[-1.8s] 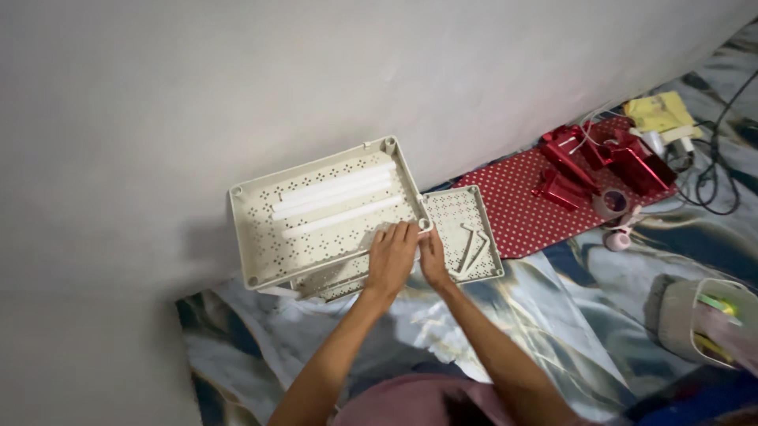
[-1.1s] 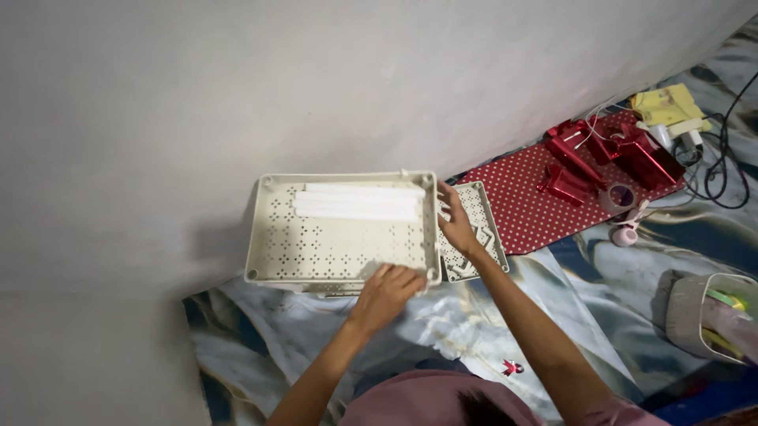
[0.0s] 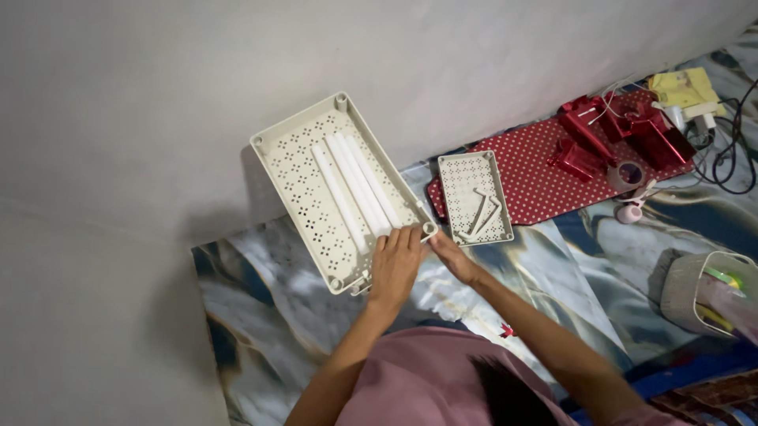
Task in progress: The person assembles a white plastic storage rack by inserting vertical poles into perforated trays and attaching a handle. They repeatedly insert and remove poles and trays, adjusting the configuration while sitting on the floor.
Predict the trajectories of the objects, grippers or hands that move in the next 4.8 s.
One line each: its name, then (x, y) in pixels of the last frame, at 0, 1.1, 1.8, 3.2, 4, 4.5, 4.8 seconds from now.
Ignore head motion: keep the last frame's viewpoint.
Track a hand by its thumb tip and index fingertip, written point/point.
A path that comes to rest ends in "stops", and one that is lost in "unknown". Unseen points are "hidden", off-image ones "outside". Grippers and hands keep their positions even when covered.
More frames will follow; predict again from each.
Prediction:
white perforated tray holding loose poles: (341, 193) (335, 198) (336, 184) (328, 193) (329, 200) (338, 177) (344, 179)
white plastic rack with upright poles: hidden hidden (278, 289) (349, 241) (346, 251) (341, 229) (341, 229)
left hand: (432, 249)/(418, 230) (400, 269)/(402, 260) (343, 279)/(338, 264) (299, 276)/(304, 265) (428, 206)/(421, 202) (421, 232)/(419, 225) (424, 231)/(417, 220)
right hand: (437, 239)/(422, 226) (409, 261)/(405, 251) (374, 266)/(370, 260) (426, 198)/(419, 172) (429, 207)/(428, 195) (412, 239)/(405, 227) (409, 235)/(407, 230)

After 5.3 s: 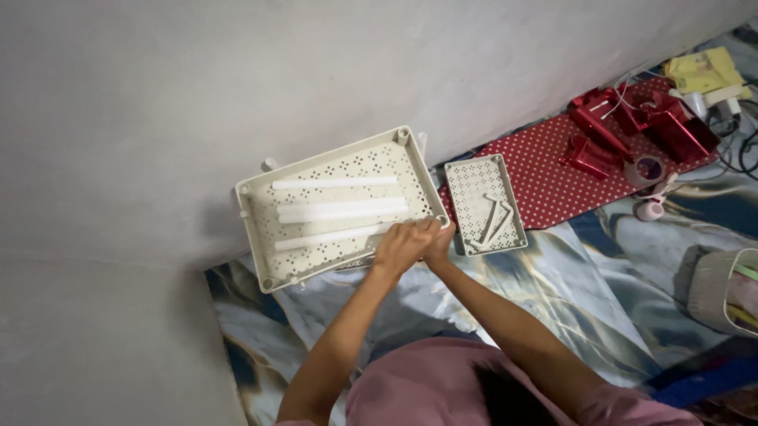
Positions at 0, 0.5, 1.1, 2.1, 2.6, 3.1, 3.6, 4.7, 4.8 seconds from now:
white perforated tray holding loose poles: (340, 207) (335, 204) (335, 208) (324, 198) (369, 170) (488, 132) (532, 164) (508, 174) (505, 175)
white plastic rack with upright poles: (353, 264) (353, 264) (353, 264) (353, 264) (353, 264) (353, 264) (353, 264) (423, 146) (418, 147)
left hand: (425, 230)/(426, 229) (418, 242)/(420, 235) (426, 239)/(420, 233) (422, 225)/(420, 223) (465, 240)/(458, 234) (505, 220)/(510, 200) (414, 242)/(403, 219) (408, 244)/(419, 227) (408, 246)/(419, 229)
right hand: (417, 215)/(421, 218) (411, 241)/(408, 240) (412, 233)/(413, 234) (423, 246)/(419, 235) (471, 201)/(470, 184) (567, 196)/(556, 193) (550, 218)/(553, 211) (507, 213)/(507, 210) (508, 217)/(511, 213)

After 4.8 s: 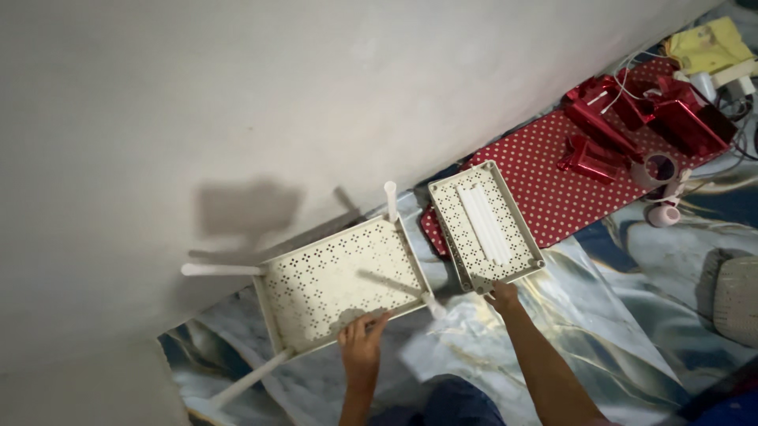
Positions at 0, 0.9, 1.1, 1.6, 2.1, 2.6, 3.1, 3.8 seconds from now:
white perforated tray holding loose poles: (486, 225) (453, 248) stops
white plastic rack with upright poles: (343, 285) (291, 315) (297, 322) (299, 311) (299, 325) (308, 330) (288, 354) (277, 373)
white plastic pole: (435, 306) (419, 288) (425, 295) (440, 280) (445, 281) (440, 282) (326, 288) (320, 327)
left hand: (372, 333)/(384, 313) (368, 329)/(373, 314) (382, 323)/(385, 314) (392, 307)/(397, 295) (369, 303)/(383, 284) (379, 307)/(387, 286) (366, 322)/(369, 301) (274, 369)/(224, 373)
right hand: (491, 274)/(495, 267) (403, 288)/(404, 285) (413, 277)/(411, 289) (425, 268)/(422, 285) (418, 276)/(424, 293) (425, 271)/(421, 288) (356, 294)/(355, 279) (238, 402)/(235, 359)

